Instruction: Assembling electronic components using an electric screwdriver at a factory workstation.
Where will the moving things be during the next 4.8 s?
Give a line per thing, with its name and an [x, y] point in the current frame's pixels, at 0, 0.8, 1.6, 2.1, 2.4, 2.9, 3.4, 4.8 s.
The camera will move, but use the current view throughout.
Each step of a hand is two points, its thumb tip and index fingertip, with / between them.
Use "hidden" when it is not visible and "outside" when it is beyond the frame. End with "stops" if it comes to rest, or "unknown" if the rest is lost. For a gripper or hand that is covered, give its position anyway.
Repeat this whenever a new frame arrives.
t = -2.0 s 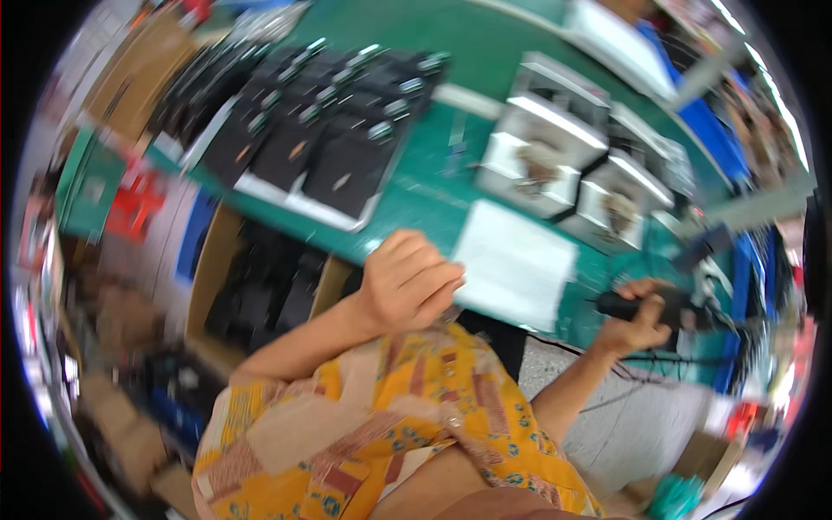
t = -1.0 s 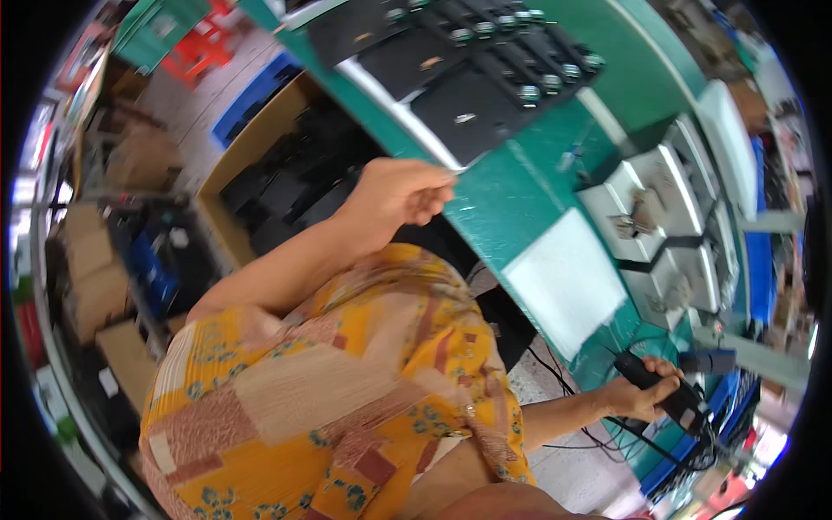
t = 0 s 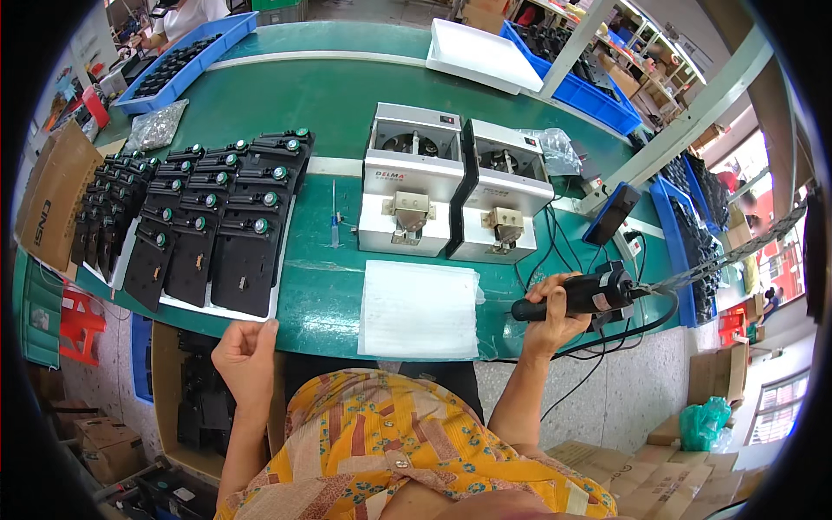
black plastic panel with round button: [244, 266] [244, 266] [242, 264] [255, 287] [335, 306] [413, 314] [417, 310] [418, 305]
small connector circuit board: [242, 282] [242, 282] [249, 295] [254, 304] [320, 326] [397, 321] [401, 309] [400, 309]
left hand: [270, 325]/[263, 333] [264, 294]/[256, 297] [274, 299]/[272, 306] [294, 319]/[289, 329] [335, 366]/[335, 369] [387, 368]/[374, 367] [375, 352]/[369, 346] [411, 348]/[399, 264]

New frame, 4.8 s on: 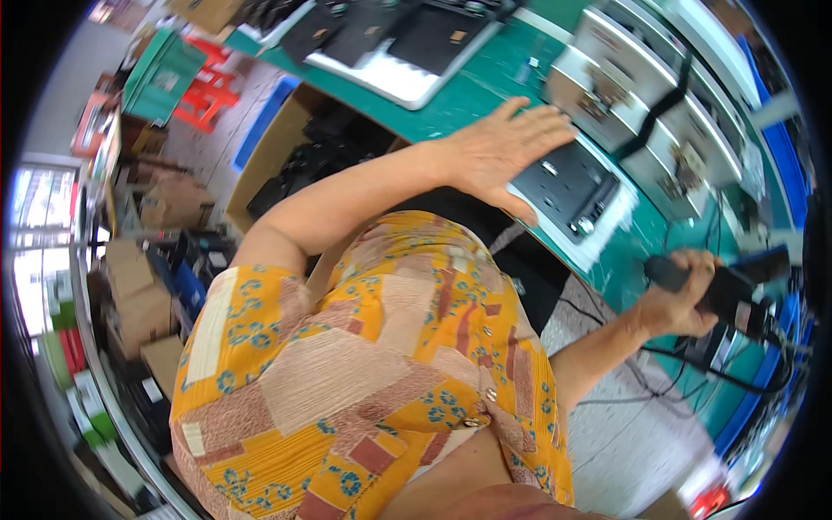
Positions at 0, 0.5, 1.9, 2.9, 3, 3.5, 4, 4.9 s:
black electric screwdriver: [712, 292] [717, 288] [713, 233] [715, 247] [717, 249] [700, 271] [694, 255] [687, 273]
left hand: [531, 223]/[570, 133] [536, 222]/[565, 128] [520, 174]/[536, 137] [551, 179]/[561, 174] [560, 184]/[571, 179] [545, 218]/[560, 209] [544, 232]/[559, 228] [579, 228]/[596, 225]
right hand: [702, 257]/[711, 256] [708, 254]/[714, 254] [708, 194]/[712, 207] [713, 239]/[715, 218] [718, 248]/[720, 218] [715, 260]/[712, 241] [710, 232]/[710, 227] [723, 327]/[715, 255]

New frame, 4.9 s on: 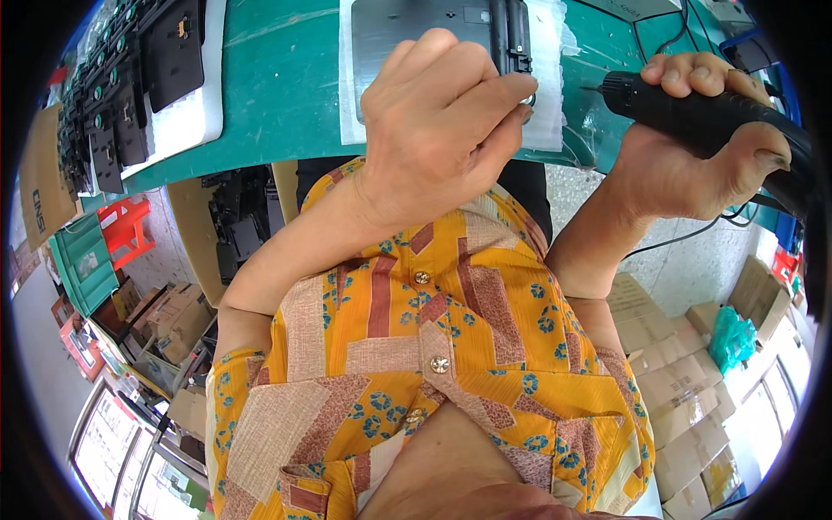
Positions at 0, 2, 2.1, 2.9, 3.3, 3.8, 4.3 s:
black electric screwdriver: [709, 123] [711, 121] [711, 121] [706, 119] [705, 99] [733, 137] hidden
left hand: [505, 103]/[525, 92] [513, 98]/[522, 89] [513, 98]/[521, 89] [465, 95]/[481, 90] [466, 127]/[500, 106] [481, 153]/[520, 113] [496, 148]/[529, 111]
right hand: [785, 219]/[744, 89] [786, 210]/[749, 88] [786, 211]/[749, 89] [772, 156]/[728, 62] [763, 108]/[720, 48] [764, 212]/[747, 85] unknown

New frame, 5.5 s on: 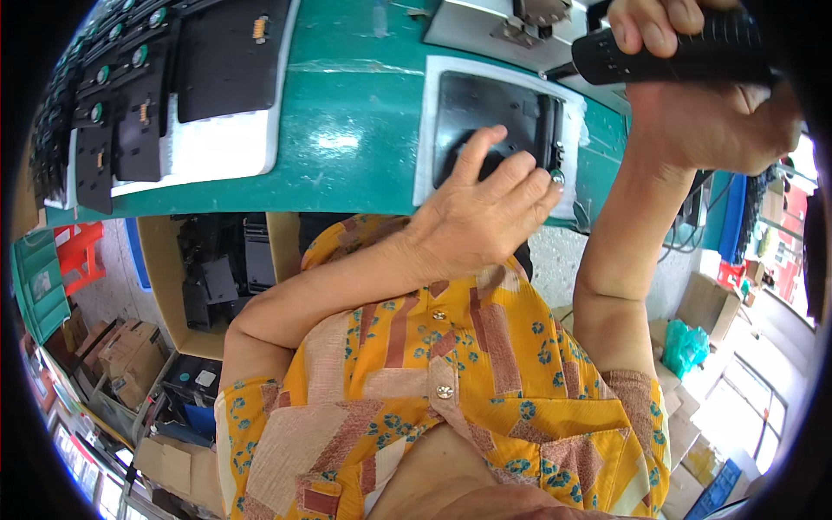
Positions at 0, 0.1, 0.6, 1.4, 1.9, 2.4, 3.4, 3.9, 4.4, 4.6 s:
black electric screwdriver: [682, 52] [694, 106] [686, 182] [677, 181] [670, 176] [717, 170] [681, 48] [685, 229] [667, 213] [667, 210]
left hand: [526, 215]/[555, 189] [523, 212]/[553, 187] [516, 200]/[550, 188] [516, 208]/[552, 188] [521, 214]/[548, 187] [525, 212]/[548, 186] [529, 219]/[555, 192] [516, 197]/[543, 174] [515, 174]/[554, 167] [510, 173]/[547, 162]
right hand: [784, 183]/[730, 61] [788, 224]/[738, 90] [755, 268]/[715, 163] [753, 270]/[710, 163] [752, 303]/[705, 152] [780, 275]/[752, 142] [805, 213]/[755, 65] [751, 330]/[734, 226] [736, 304]/[707, 205] [738, 295]/[709, 200]

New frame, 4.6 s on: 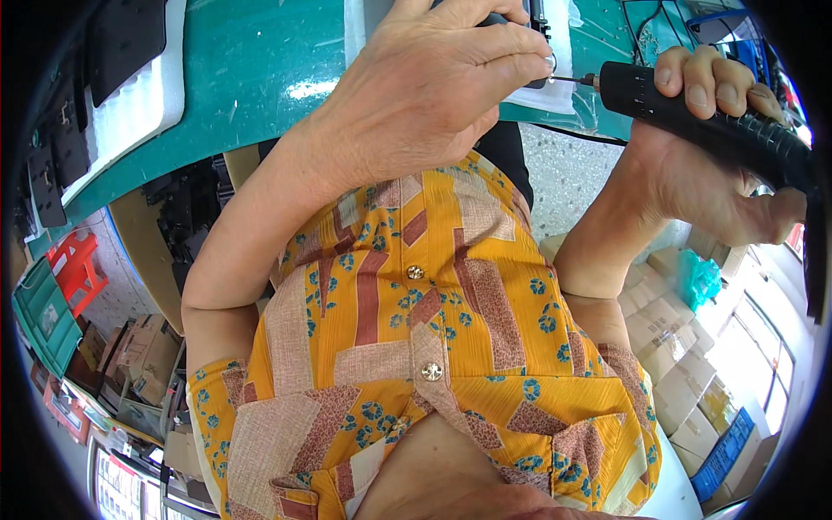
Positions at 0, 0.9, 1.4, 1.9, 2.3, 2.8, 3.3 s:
black electric screwdriver: [710, 120] [712, 162] [707, 75] [726, 141] [724, 148] [718, 141] [671, 116]
left hand: [487, 70]/[536, 49] [508, 76]/[544, 52] [482, 45]/[531, 20] [507, 68]/[545, 35] [519, 86]/[548, 46] [495, 64]/[533, 30] [378, 26]/[390, 14]
right hand: [794, 253]/[768, 114] [740, 369]/[748, 147] [805, 234]/[753, 63] [790, 324]/[784, 123] [770, 387]/[786, 142] [770, 295]/[769, 134] [739, 249]/[715, 91]

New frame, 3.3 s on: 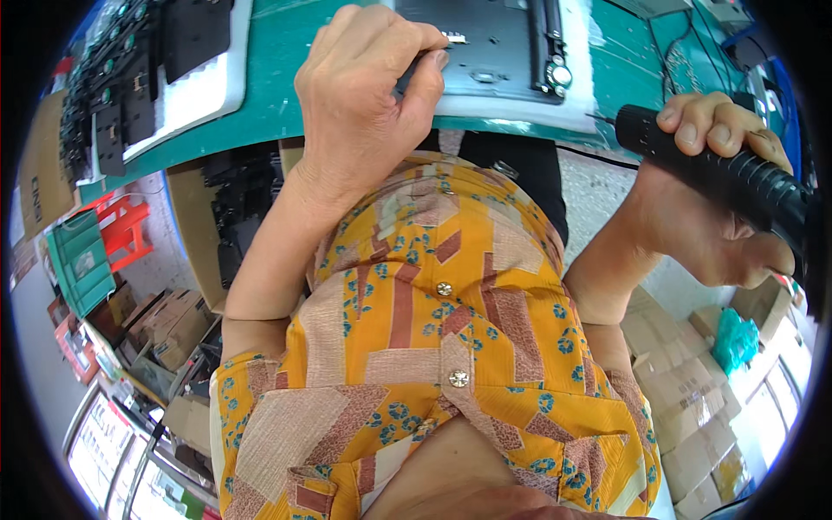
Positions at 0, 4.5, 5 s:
small connector circuit board: [454, 39] hidden [502, 81]
left hand: [442, 57]/[453, 47] [456, 81]/[452, 78] [503, 87]/[518, 84]

